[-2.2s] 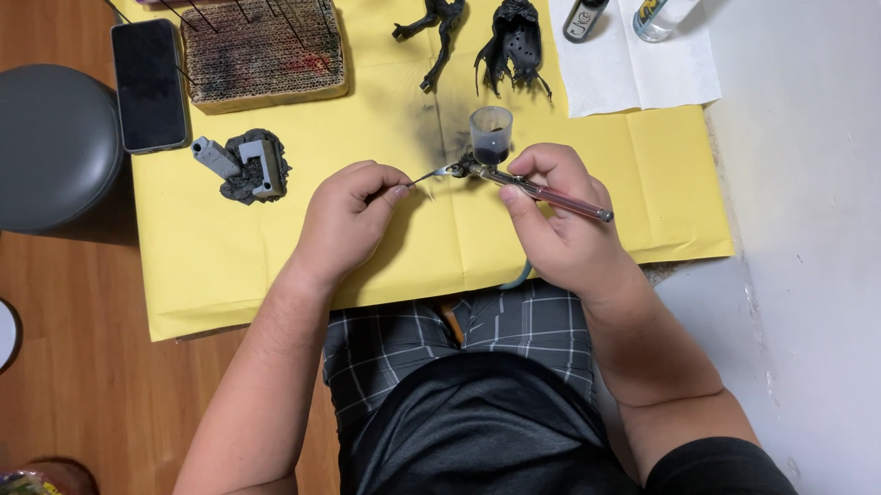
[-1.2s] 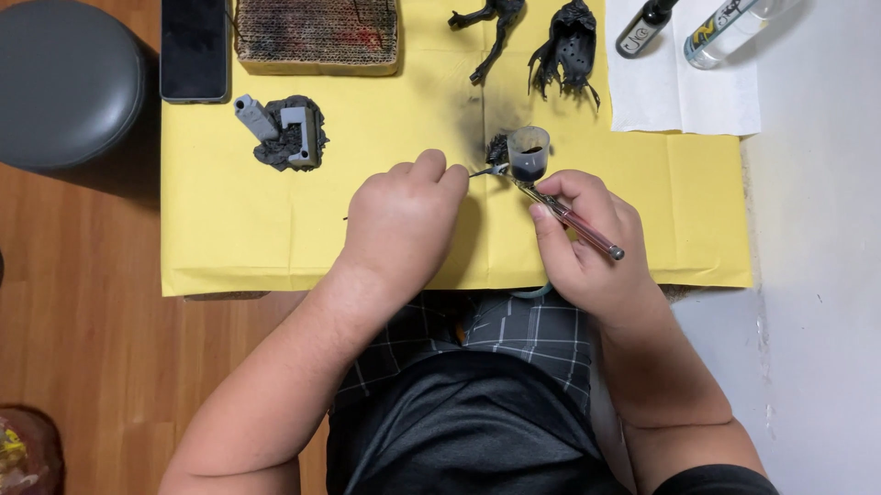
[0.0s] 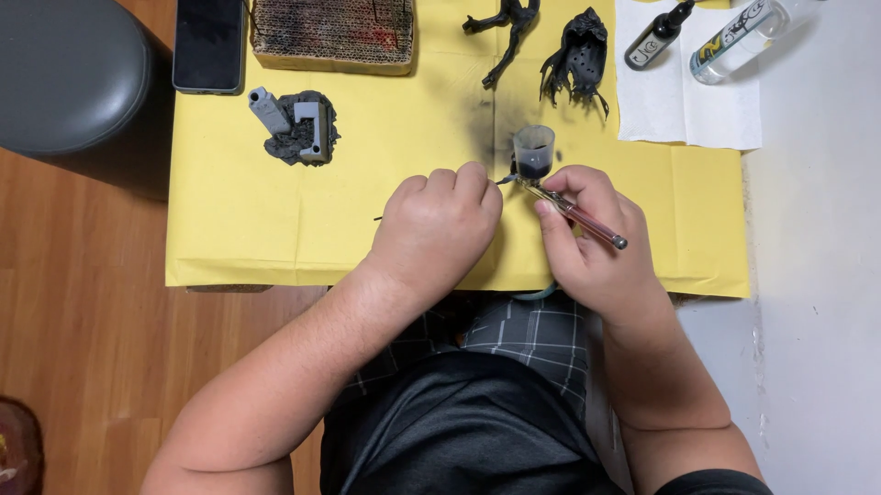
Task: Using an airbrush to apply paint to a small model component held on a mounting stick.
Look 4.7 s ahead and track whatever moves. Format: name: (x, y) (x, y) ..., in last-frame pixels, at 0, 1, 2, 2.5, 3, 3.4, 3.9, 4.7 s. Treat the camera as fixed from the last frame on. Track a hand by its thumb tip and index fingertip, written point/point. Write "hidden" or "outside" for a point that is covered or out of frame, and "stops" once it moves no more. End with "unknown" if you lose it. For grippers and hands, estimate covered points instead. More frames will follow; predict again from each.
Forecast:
red-handled airbrush with paint cup: (564, 206) (634, 203) (597, 206) (594, 207) (587, 208) (612, 202) (602, 198) (598, 198)
spiky black model part on a mounting stick: (505, 179) (489, 157) (488, 168) stops
left hand: (464, 195)/(473, 201) (446, 150)/(463, 150) (445, 155)/(458, 160) stops
right hand: (548, 201)/(552, 189) (621, 193)/(624, 174) (579, 199)/(584, 188) (576, 199)/(582, 190) (571, 202)/(575, 193) (598, 197)/(605, 176) (590, 193)/(596, 181) (585, 194)/(590, 184)

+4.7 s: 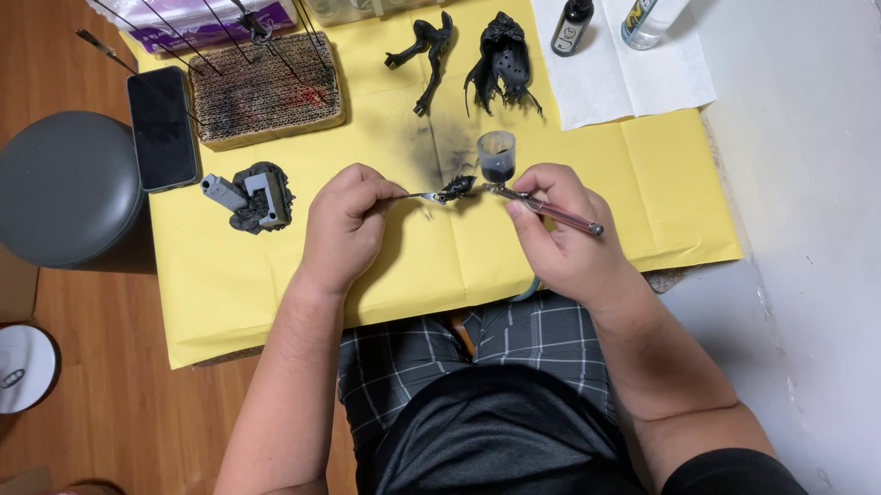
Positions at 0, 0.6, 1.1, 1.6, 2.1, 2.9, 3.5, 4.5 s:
red-handled airbrush with paint cup: (531, 202) (547, 201) (552, 206) (544, 204) (550, 199) (545, 208) (604, 202) (530, 211)
spiky black model part on a mounting stick: (432, 197) (429, 197) (428, 203) (429, 204) (429, 205) (429, 206) (437, 190) (396, 181)
left hand: (389, 193)/(403, 194) (389, 194)/(402, 194) (393, 194)/(406, 193) (392, 194)/(405, 196) (394, 195)/(406, 197) (395, 197)/(406, 199) (400, 209)/(411, 200) (366, 205)/(378, 197)
right hand: (519, 200)/(519, 191) (528, 198)/(532, 181) (537, 200)/(529, 180) (530, 201)/(531, 186) (538, 192)/(542, 179) (529, 199)/(535, 180) (587, 199)/(599, 171) (512, 208)/(509, 188)

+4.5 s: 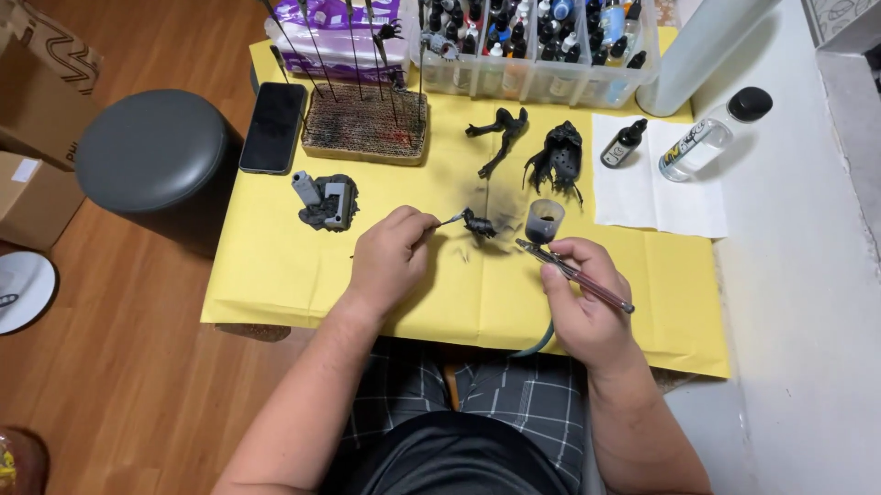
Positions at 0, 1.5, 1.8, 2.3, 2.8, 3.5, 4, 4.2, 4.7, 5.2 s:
red-handled airbrush with paint cup: (566, 269) (556, 267) (553, 261) (546, 260) (551, 260) (541, 266) (534, 268) (530, 267) (531, 266) (542, 262)
spiky black model part on a mounting stick: (456, 219) (466, 230) (465, 231) (466, 231) stops
left hand: (425, 230)/(436, 227) (428, 243)/(437, 241) stops
right hand: (552, 264)/(554, 247) (548, 262)/(548, 246) (544, 256)/(543, 242) (538, 254)/(542, 244) (539, 252)/(539, 238) (530, 258)/(532, 250) (524, 262)/(526, 254) (518, 259)/(522, 250) (523, 262)/(526, 253) (534, 256)/(533, 241)

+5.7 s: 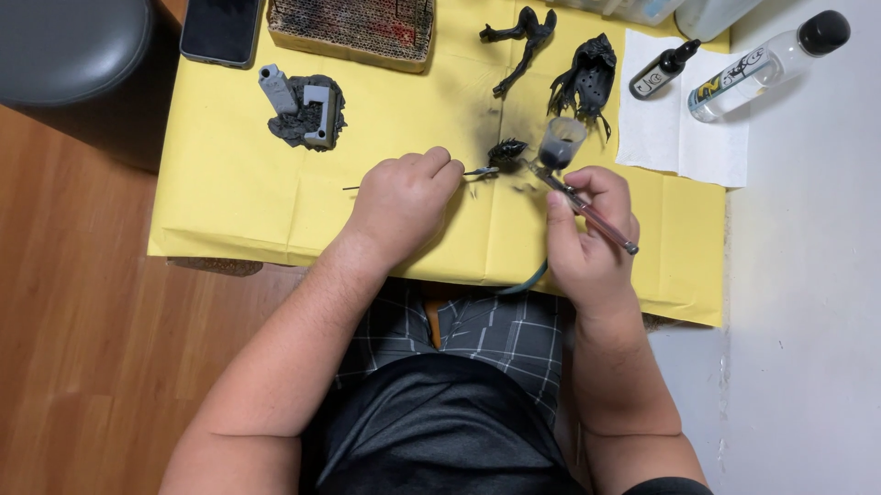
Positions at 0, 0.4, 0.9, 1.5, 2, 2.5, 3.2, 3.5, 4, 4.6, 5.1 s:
red-handled airbrush with paint cup: (575, 201) (586, 197) (598, 197) (596, 203) (618, 215) (600, 211) (607, 215) (608, 208) (625, 210) (660, 230) (650, 230)
spiky black model part on a mounting stick: (486, 170) (487, 170) (488, 169) (505, 168) (510, 175) (508, 177) (508, 175) (508, 173) (506, 173) (469, 209) (470, 221)
left hand: (439, 178)/(450, 174) (439, 180)/(450, 175) (439, 178)/(450, 177) (463, 186)/(475, 193) (465, 180)/(470, 188) (464, 176)/(474, 178) (465, 176)/(478, 179) (467, 172)/(479, 179) (465, 173)/(479, 180) (467, 187)/(470, 199) (470, 192)/(469, 203)
right hand: (567, 194)/(573, 181) (575, 187)/(585, 176) (587, 186)/(597, 167) (583, 190)/(589, 174) (607, 202)/(620, 180) (591, 202)/(596, 189) (597, 204)/(607, 187) (599, 198)/(604, 183) (613, 200)/(620, 181) (645, 215)/(659, 195) (634, 217)/(647, 199)

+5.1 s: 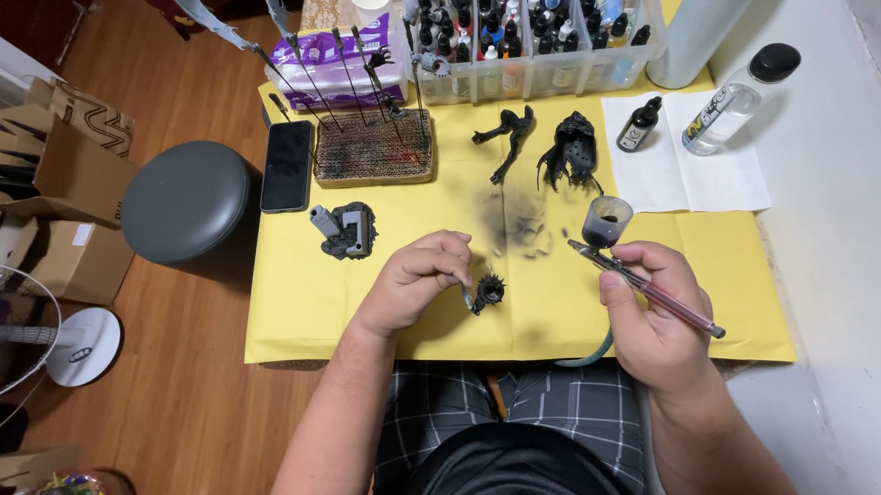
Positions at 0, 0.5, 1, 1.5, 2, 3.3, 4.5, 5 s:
red-handled airbrush with paint cup: (633, 279) (630, 280) (611, 288) (606, 284) (595, 293) (593, 285) (611, 269) (606, 264)
spiky black model part on a mounting stick: (471, 298) (494, 280) (500, 259) (501, 256) (499, 251) (501, 236) (430, 218) (379, 202)
left hand: (465, 275)/(468, 284) (471, 264)/(477, 270) (465, 251)/(477, 256) (466, 251)/(479, 256) (466, 250)/(480, 255) (468, 247)/(481, 246) (414, 245)/(422, 235) (400, 237)/(402, 228)
right hand: (616, 270)/(621, 252) (613, 271)/(617, 252) (595, 277)/(596, 264) (592, 273)/(596, 261) (574, 282)/(575, 271) (577, 277)/(576, 260) (599, 267)/(607, 251) (594, 265)/(598, 251)

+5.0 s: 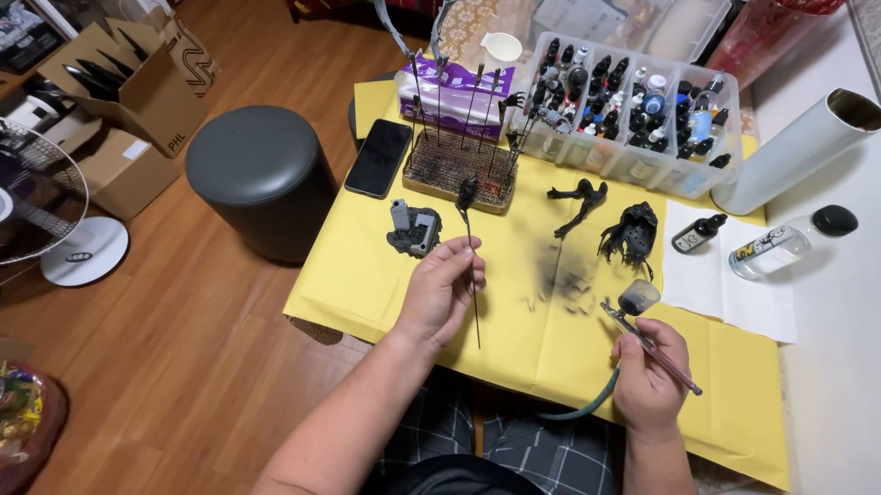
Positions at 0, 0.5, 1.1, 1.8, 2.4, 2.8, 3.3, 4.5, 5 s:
red-handled airbrush with paint cup: (643, 340) (644, 342) (644, 343) (641, 345) (677, 297) (651, 272) (646, 272) (686, 307) (669, 343)
spiky black model part on a mounting stick: (465, 214) (495, 240) (524, 263) (551, 300) (569, 281) (573, 283) (573, 282) (562, 272) (456, 143)
left hand: (471, 251)/(475, 244) (495, 280)/(501, 271) (509, 305)/(518, 302) (526, 328)/(536, 324) (534, 295)/(547, 298) (539, 292)/(550, 299) (538, 292)/(550, 298) (530, 286)/(540, 289) (456, 163)/(465, 158)
right hand: (631, 337)/(639, 325) (632, 338)/(641, 326) (631, 339)/(640, 327) (628, 334)/(636, 323) (661, 289)/(662, 267) (642, 273)/(635, 261) (635, 273)/(633, 261) (670, 298)/(674, 279) (653, 334)/(661, 322)

